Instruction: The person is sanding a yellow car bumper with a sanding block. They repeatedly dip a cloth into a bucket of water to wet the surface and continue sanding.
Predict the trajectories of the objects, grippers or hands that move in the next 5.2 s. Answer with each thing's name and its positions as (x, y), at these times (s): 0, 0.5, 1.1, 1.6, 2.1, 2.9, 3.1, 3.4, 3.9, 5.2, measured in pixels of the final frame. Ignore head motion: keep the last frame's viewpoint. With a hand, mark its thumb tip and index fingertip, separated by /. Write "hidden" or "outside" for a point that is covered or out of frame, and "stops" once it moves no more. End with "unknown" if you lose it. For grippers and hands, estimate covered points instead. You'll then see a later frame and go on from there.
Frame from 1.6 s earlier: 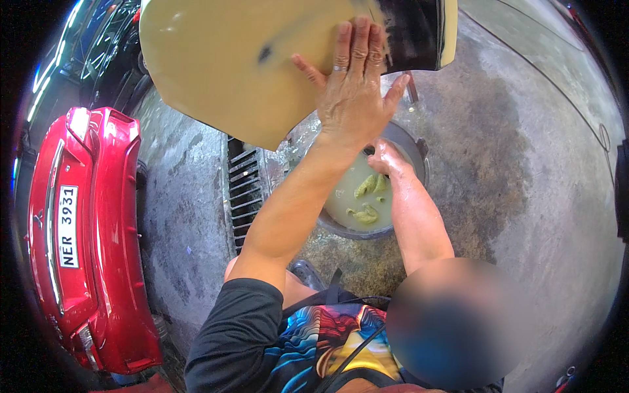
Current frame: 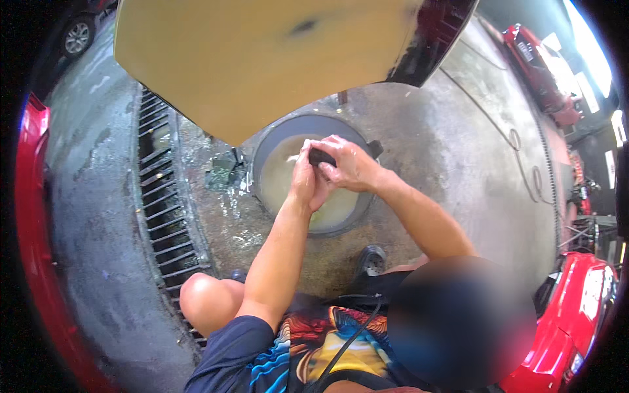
black sanding block: (320, 157) (324, 157) (335, 153) (352, 148) (438, 69) (428, 11) (378, 18) (390, 14) (372, 19) (427, 20)
left hand: (303, 141)/(327, 141) (289, 151)/(288, 161) (286, 139)/(286, 134) (299, 119)/(293, 105) (371, 82)/(365, 55) (341, 61)/(357, 40) (338, 63)/(357, 37) (340, 63)/(358, 38) (342, 61)/(365, 37) (294, 84)/(314, 45)
right hand: (323, 165)/(312, 143) (324, 169)/(325, 157) (331, 169)/(321, 162) (364, 155)/(343, 141) (452, 79)/(438, 62) (433, 36)/(397, 30) (418, 37)/(381, 31) (417, 37)/(378, 33) (404, 34)/(374, 31) (425, 38)/(392, 35)

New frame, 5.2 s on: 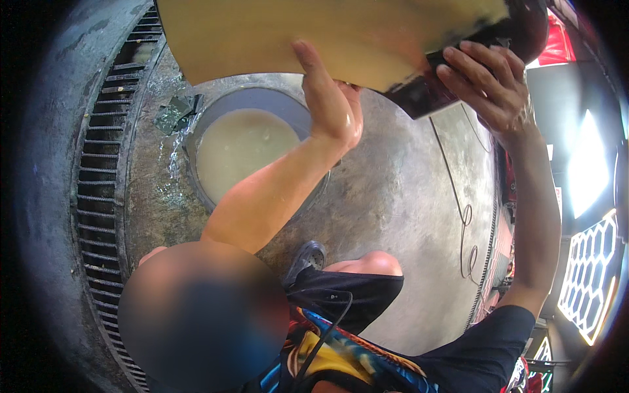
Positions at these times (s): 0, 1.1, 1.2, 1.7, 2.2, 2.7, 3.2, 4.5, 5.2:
black sanding block: (462, 57) (389, 30) (433, 40) (459, 55) (457, 48) (416, 27) (366, 10) (482, 66) (409, 33)
right hand: (447, 75)/(418, 51) (425, 72)/(394, 44) (437, 78)/(409, 50) (443, 79)/(416, 55) (445, 79)/(417, 52) (428, 69)/(392, 41) (396, 56)/(358, 27) (463, 91)/(438, 65) (428, 80)/(405, 56)

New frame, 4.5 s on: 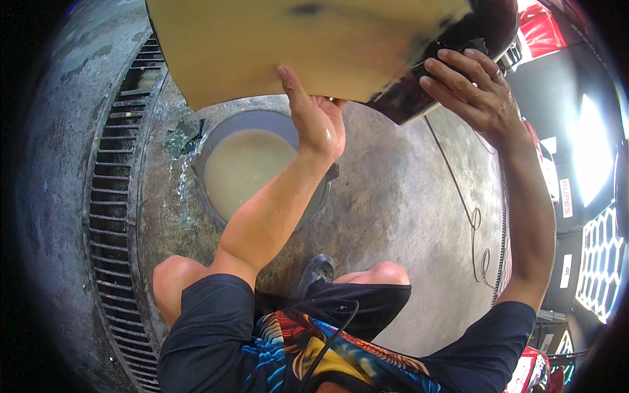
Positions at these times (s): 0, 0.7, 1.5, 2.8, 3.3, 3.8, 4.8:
black sanding block: (456, 65) (383, 46) (377, 45) (370, 42) (361, 17) (397, 43) (436, 35)
right hand: (443, 92)/(414, 72) (407, 86)/(382, 68) (403, 78)/(376, 61) (396, 79)/(364, 58) (383, 70)/(351, 49) (402, 85)/(375, 66) (425, 55)/(402, 31)

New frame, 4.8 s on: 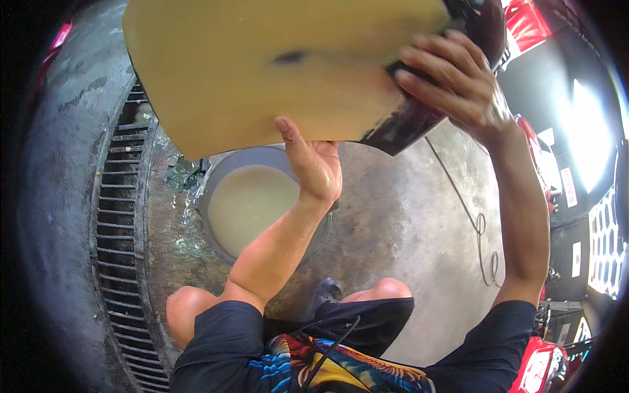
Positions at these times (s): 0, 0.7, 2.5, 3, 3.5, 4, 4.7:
black sanding block: (423, 65) (402, 81) (403, 88) (422, 87) (417, 73) (408, 76) (411, 78)
right hand: (413, 87)/(388, 66) (404, 115)/(377, 101) (385, 114)/(353, 94) (407, 110)/(376, 92) (415, 109)/(390, 92) (428, 123)/(402, 112) (427, 122)/(400, 112)

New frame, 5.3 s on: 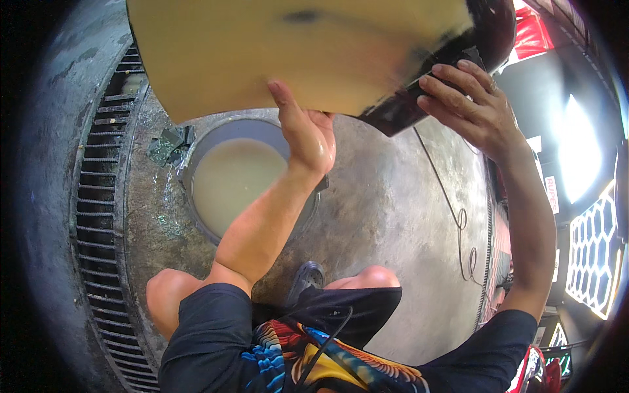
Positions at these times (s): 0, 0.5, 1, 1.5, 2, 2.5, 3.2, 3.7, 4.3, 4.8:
black sanding block: (448, 76) (421, 57) (427, 59) (443, 68) (406, 46) (442, 64) (409, 51) (439, 63) (303, 208) hidden
left hand: (263, 86)/(301, 55) (262, 84)/(300, 54) (264, 84)/(301, 57) (262, 87)/(302, 57) (262, 85)/(301, 56) (263, 86)/(302, 56) (263, 86)/(300, 57) (267, 85)/(303, 57) (271, 121)/(272, 117) (226, 205)/(221, 199)
right hand: (431, 101)/(407, 83) (435, 106)/(410, 91) (432, 94)/(408, 77) (433, 102)/(411, 85) (426, 100)/(405, 85) (440, 95)/(416, 75) (420, 89)/(391, 73) (423, 91)/(393, 74) (317, 217)/(298, 209) (264, 202)/(258, 195)

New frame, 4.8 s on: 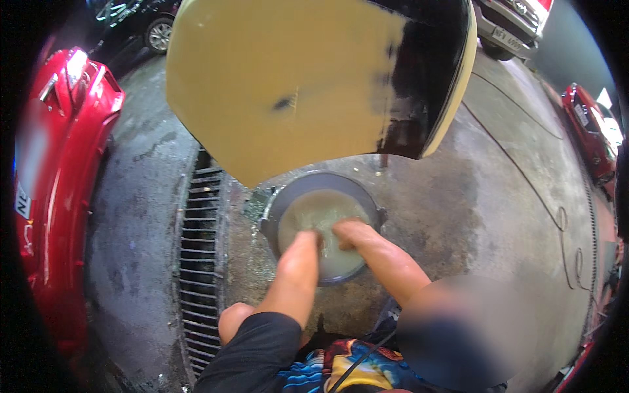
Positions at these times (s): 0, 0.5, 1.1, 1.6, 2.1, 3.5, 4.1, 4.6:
yellow-green cloth: hidden (312, 238) (375, 234) (363, 186) (450, 72) (295, 54) (392, 154) (313, 236)
left hand: (317, 249)/(314, 244) (313, 250)/(300, 244) (387, 238)/(369, 219) (377, 190)/(358, 175) (440, 77)/(450, 70) outside (385, 184)/(389, 182) (308, 248)/(312, 228)
right hand: (347, 242)/(342, 237) (336, 229)/(332, 221) (333, 236)/(331, 226) (331, 238)/(326, 228) (331, 236)/(323, 229) (330, 232)/(319, 227) (329, 230)/(320, 223) (335, 226)/(329, 217)

